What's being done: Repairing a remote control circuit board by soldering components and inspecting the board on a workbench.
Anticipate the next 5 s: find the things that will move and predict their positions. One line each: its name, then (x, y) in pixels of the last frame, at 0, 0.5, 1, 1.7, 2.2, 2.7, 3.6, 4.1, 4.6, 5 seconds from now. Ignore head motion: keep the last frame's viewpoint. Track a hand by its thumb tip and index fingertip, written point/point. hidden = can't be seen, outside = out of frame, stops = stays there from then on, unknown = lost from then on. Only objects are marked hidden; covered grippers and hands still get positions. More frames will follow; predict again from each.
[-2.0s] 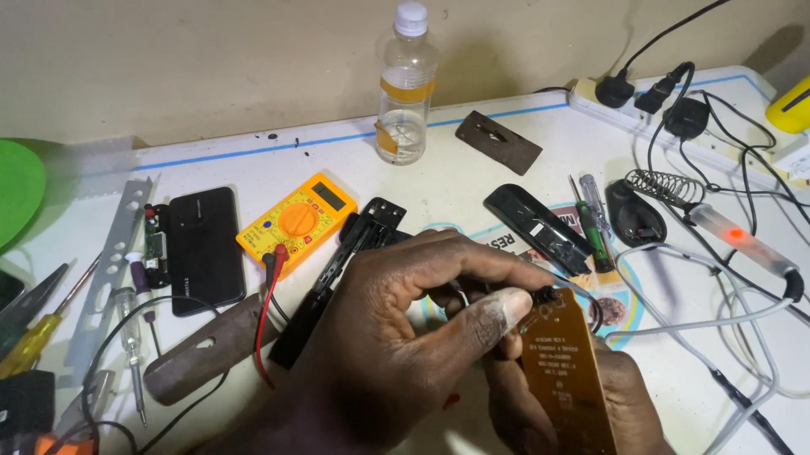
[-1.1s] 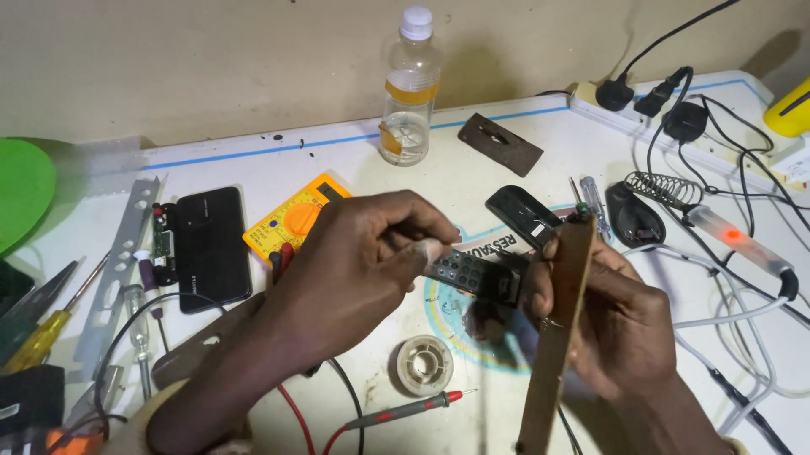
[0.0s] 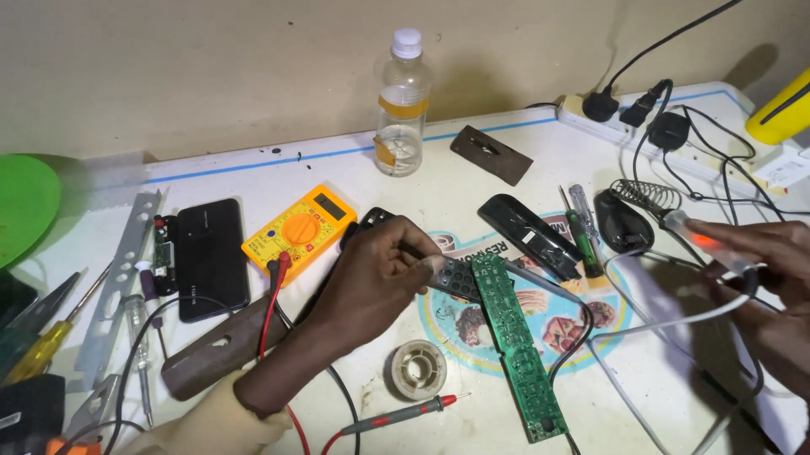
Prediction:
soldering iron with translucent handle: (694, 235) (673, 242) (646, 251) (578, 264) (580, 268) (577, 277) (700, 227) (739, 227) (688, 234) (694, 240)
tiny black electronic component: hidden hidden (433, 233) (427, 226) (430, 224) (428, 222) hidden hidden hidden (483, 278)
left hand: (443, 261)/(436, 263) (431, 247)/(431, 227) (432, 243)/(429, 222) (428, 236)/(417, 211) (427, 238)/(416, 211) (424, 234)/(413, 210) (420, 233)/(411, 209) (422, 233)/(415, 213) (446, 252)/(437, 222) (477, 279)/(472, 258)
right hand: (699, 284)/(700, 227) (799, 243)/(773, 242) (675, 254)/(659, 228) (593, 271)/(581, 250) (578, 280)/(577, 259) (581, 295)/(584, 272) (750, 264)/(724, 235) (762, 213)/(743, 230) (703, 257)/(681, 250) (496, 287)/(504, 274)

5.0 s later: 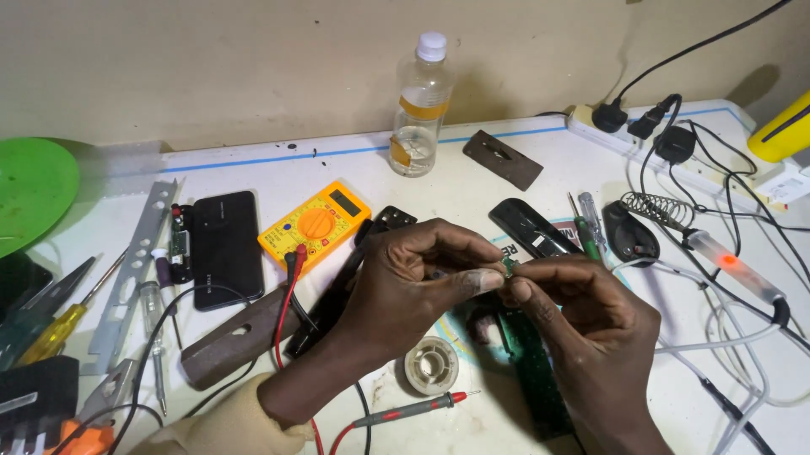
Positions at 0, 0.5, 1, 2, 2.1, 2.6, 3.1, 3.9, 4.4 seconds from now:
long green and brown circuit board: (533, 354) (533, 354) (533, 354) (470, 328) (452, 321) (418, 314) (429, 331) (430, 335) (430, 339)
tiny black electronic component: (504, 278) hidden hidden hidden hidden (516, 266) stops
left hand: (499, 278)/(494, 257) (493, 304)/(497, 290) (488, 307)/(486, 291) (474, 276)/(465, 240) (462, 273)/(460, 237) (469, 260)/(471, 252) (492, 290)/(496, 286) (490, 297)/(495, 296) (490, 298)/(497, 298)
right hand: (515, 287)/(524, 275) (509, 310)/(510, 310) (503, 313)/(503, 310) (555, 284)/(562, 288) (550, 282)/(557, 287) (537, 281)/(532, 261) (528, 283)/(528, 271) (523, 282)/(525, 275) (522, 281)/(523, 275)

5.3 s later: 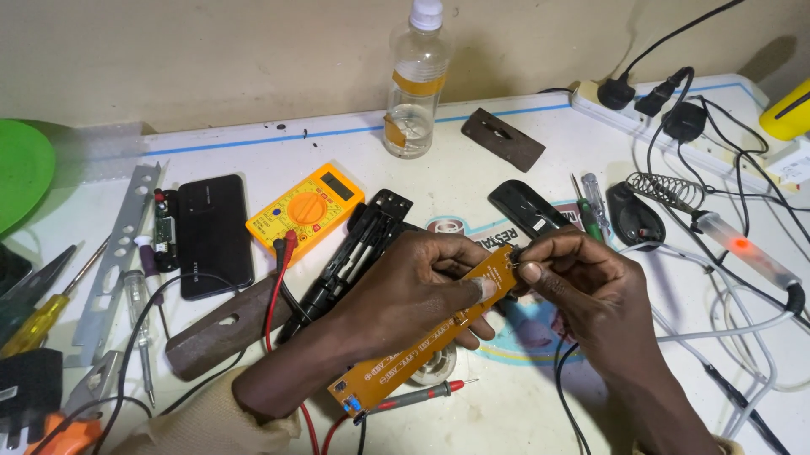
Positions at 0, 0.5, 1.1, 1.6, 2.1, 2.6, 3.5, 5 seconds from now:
long green and brown circuit board: (428, 331) (432, 333) (431, 346) (434, 355) (441, 351) (443, 352) (448, 361) (463, 366)
tiny black electronic component: (516, 255) (521, 256) hidden hidden hidden hidden (529, 284) (534, 279)
left hand: (498, 283)/(507, 283) (491, 288)/(521, 272) (505, 291)/(522, 293) (503, 296)/(524, 296) (491, 307)/(505, 316) (490, 311)/(505, 317) (526, 292)/(507, 296) (506, 306)/(530, 290)
right hand: (526, 269)/(526, 262) (534, 276)/(533, 262) (539, 281)/(528, 278) (553, 287)/(528, 289) (531, 281)/(539, 276) (533, 297)/(580, 279) (546, 295)/(572, 283) (546, 289)/(576, 279)

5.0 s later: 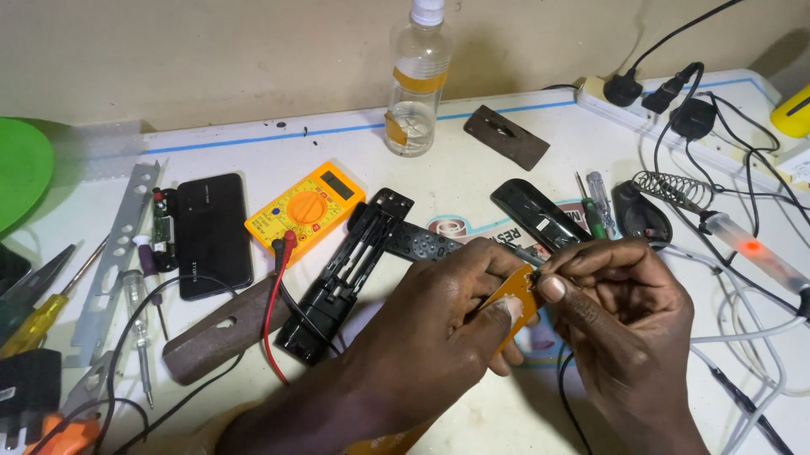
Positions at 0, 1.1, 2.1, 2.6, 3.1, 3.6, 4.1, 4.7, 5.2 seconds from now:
long green and brown circuit board: (462, 367) (491, 366) (537, 354) (545, 342) (512, 378) (503, 371) (501, 383) (508, 355) (507, 361)
tiny black electronic component: (535, 278) (568, 277) (596, 295) (590, 299) (559, 298) (542, 289) (541, 294) (518, 247) (515, 252)
left hand: (506, 306)/(531, 289) (536, 294)/(567, 263) (561, 320)/(599, 278) (560, 328)/(596, 280) (543, 310)/(556, 301) (526, 289)/(530, 284) (531, 306)/(559, 293) (499, 255)/(517, 236) (508, 265)/(522, 250)
right hand: (547, 288)/(578, 278) (573, 292)/(626, 297) (604, 317)/(668, 334) (590, 305)/(657, 320) (569, 316)/(616, 302) (564, 302)/(577, 287) (564, 299)/(566, 296) (514, 318)/(533, 291) (513, 327)/(532, 299)

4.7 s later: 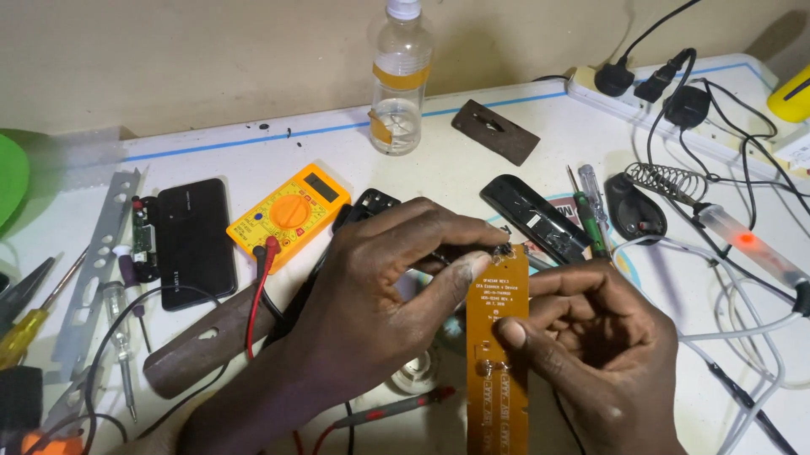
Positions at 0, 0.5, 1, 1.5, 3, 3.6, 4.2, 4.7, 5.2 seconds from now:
long green and brown circuit board: (497, 360) (496, 367) (493, 371) (489, 379) (624, 373) (640, 215) (615, 208) (517, 164) (515, 160)
soldering iron with translucent handle: (725, 227) (725, 227) (725, 227) (725, 227) (725, 227) (725, 227) (725, 227) (736, 217) (716, 266)
left hand: (481, 261)/(501, 240) (492, 271)/(505, 255) (484, 269)/(494, 260) (463, 287)/(471, 282) (479, 307)/(498, 286) (523, 318)/(509, 306) (509, 301)/(500, 295) (465, 257)/(457, 247) (455, 251)/(447, 244)
right hand: (503, 322)/(523, 293) (501, 332)/(521, 301) (493, 337)/(515, 306) (487, 345)/(501, 309) (595, 307)/(563, 314) (598, 272)/(600, 293) (680, 228)/(630, 256) (783, 205)/(749, 204) (780, 280)/(759, 254)

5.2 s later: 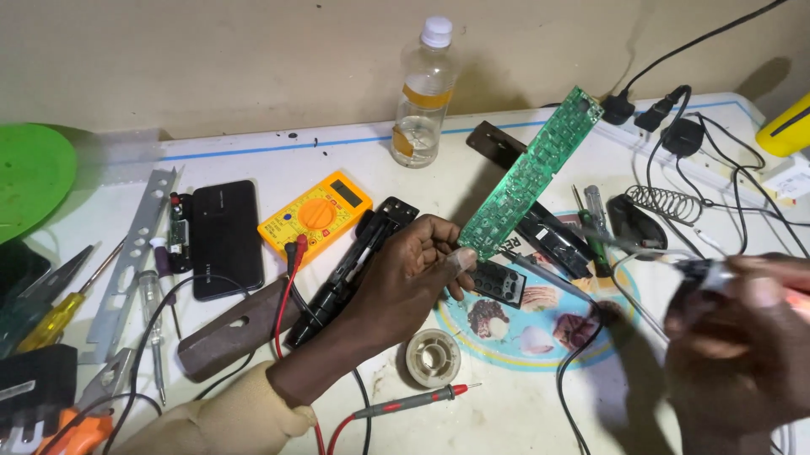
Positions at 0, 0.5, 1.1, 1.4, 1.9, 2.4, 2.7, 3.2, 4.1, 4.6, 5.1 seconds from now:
long green and brown circuit board: (530, 174) (524, 172) (523, 176) (519, 180) (517, 177) (570, 149) (630, 152) (672, 232) (685, 234) (689, 243) (686, 234)
soldering iron with translucent handle: (709, 274) (625, 287) (621, 286) (617, 288) (627, 288) (677, 273) (744, 239) (646, 255) (680, 270) (686, 274) (630, 250)
left hand: (472, 255)/(464, 249) (469, 253)/(460, 247) (471, 253)/(463, 247) (472, 255)/(463, 250) (470, 253)/(465, 250) (474, 256)/(469, 241) (483, 263)/(478, 249) (533, 315)/(529, 296) (578, 350)/(565, 333) (568, 351)/(559, 327) (550, 320)/(546, 304)
right hand: (765, 288)/(747, 266) (638, 293)/(646, 273) (632, 292)/(637, 275) (629, 293)/(631, 273) (648, 295)/(650, 274) (716, 279)/(690, 270) (784, 249)/(752, 230) (626, 301)/(668, 264) (663, 313)/(689, 261) (661, 318)/(701, 269) (618, 291)/(649, 258)

